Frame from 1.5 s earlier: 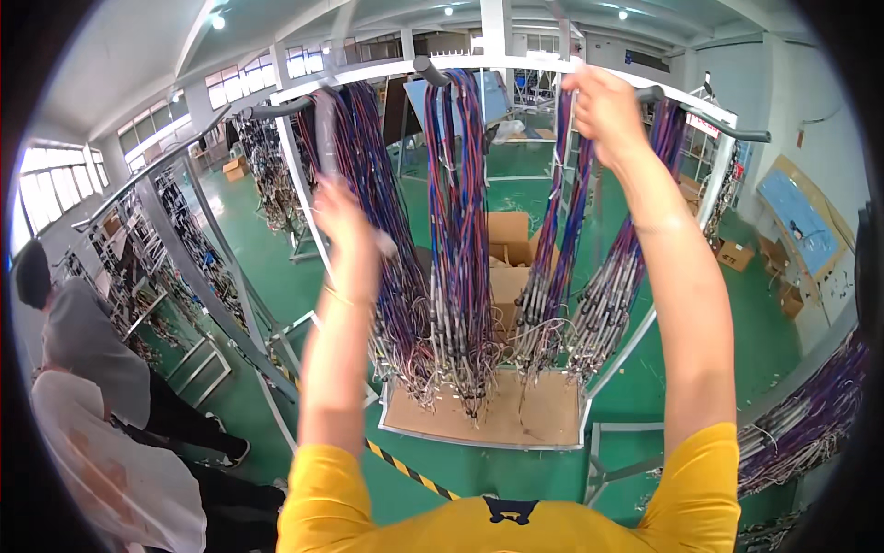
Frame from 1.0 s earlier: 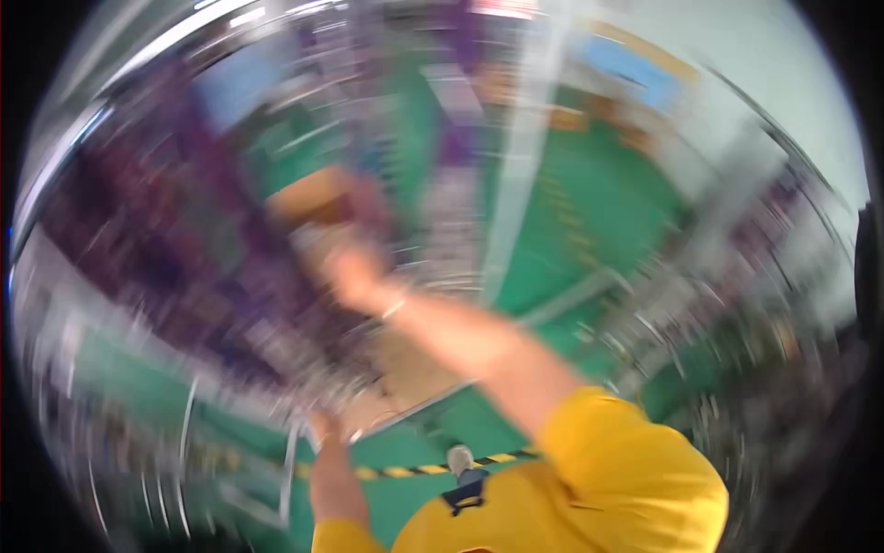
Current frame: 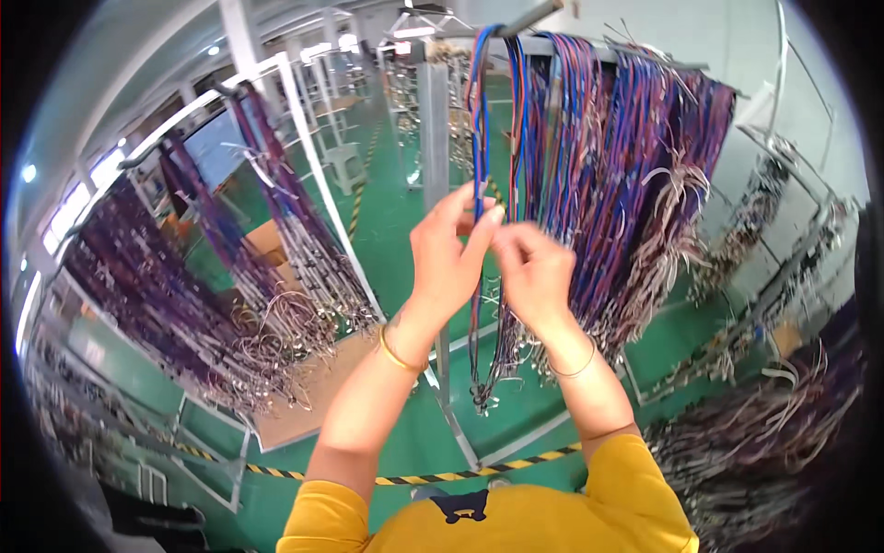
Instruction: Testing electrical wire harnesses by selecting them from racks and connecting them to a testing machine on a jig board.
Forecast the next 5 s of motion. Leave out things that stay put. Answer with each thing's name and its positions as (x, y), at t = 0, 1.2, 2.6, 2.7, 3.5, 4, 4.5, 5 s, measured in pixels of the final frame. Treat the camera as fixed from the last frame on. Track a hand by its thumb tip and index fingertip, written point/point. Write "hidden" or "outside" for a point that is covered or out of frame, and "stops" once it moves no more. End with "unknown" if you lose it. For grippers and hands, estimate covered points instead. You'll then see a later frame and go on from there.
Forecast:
blue and red wire harness with grey sleeve: (478, 214) (495, 198) hidden hidden hidden hidden hidden hidden
left hand: (482, 214)/(478, 196) outside/(721, 534) unknown
right hand: (504, 223)/(510, 220) outside unknown

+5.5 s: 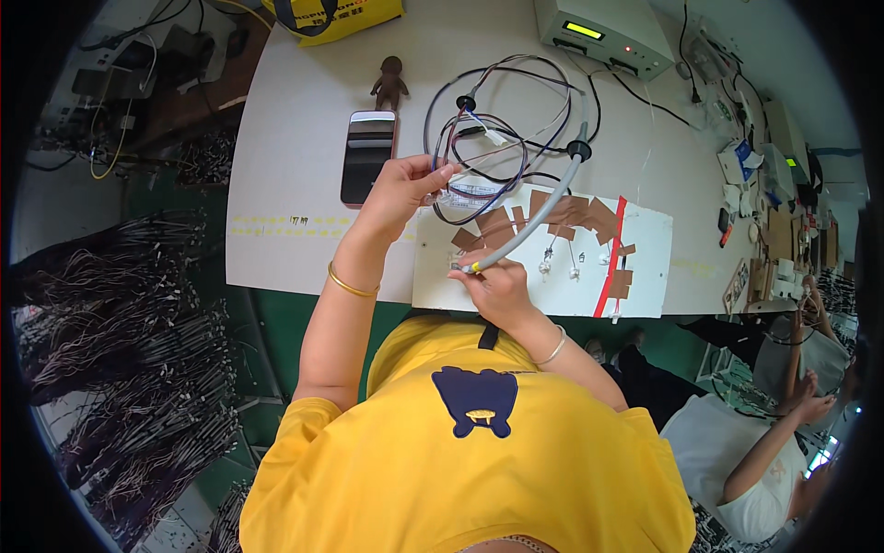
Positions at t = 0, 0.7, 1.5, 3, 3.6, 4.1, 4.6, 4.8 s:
blue and red wire harness with grey sleeve: (546, 173) (550, 118) (587, 212) (604, 224) (636, 233) (610, 231) (594, 224) (590, 223)
left hand: (452, 169)/(459, 171) (461, 197)/(454, 132) (570, 390)/(583, 387) (539, 161)/(547, 147) (619, 180)/(616, 193) (596, 291)/(598, 284) (537, 275)/(540, 266) (536, 275)/(538, 265)
right hand: (455, 273)/(467, 264) (502, 144)/(510, 129) (603, 336)/(594, 344) (616, 295)/(607, 295) (604, 306)/(580, 291) (579, 322)/(568, 319) (577, 279)/(581, 274) (576, 277)/(579, 277)

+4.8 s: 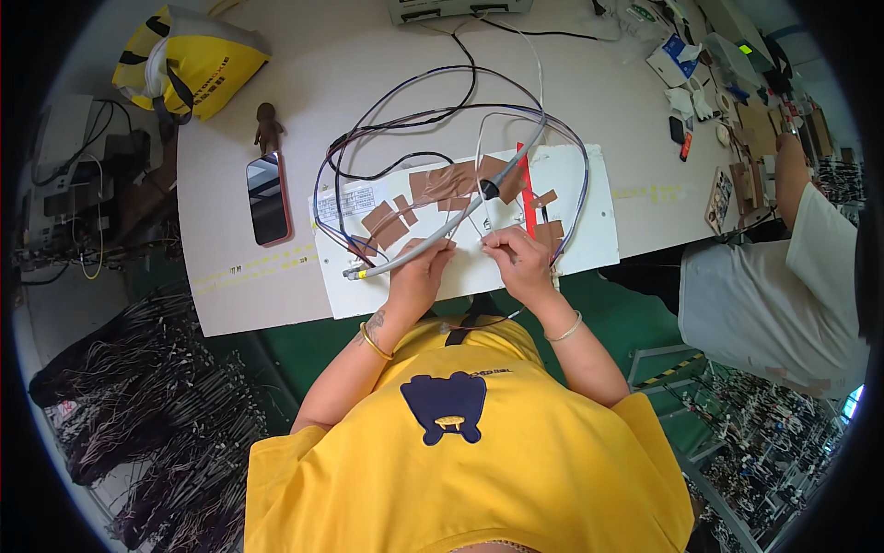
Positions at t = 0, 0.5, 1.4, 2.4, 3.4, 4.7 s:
left hand: (448, 257)/(447, 246) (450, 255)/(450, 247) (447, 256)/(448, 248) (449, 254)/(449, 250) (452, 256)/(452, 249) (511, 277)/(515, 273)
right hand: (493, 246)/(494, 245) (498, 246)/(495, 247) (464, 333)/(468, 328) (566, 205)/(541, 198) (529, 226)/(530, 221) (547, 314)/(538, 318)

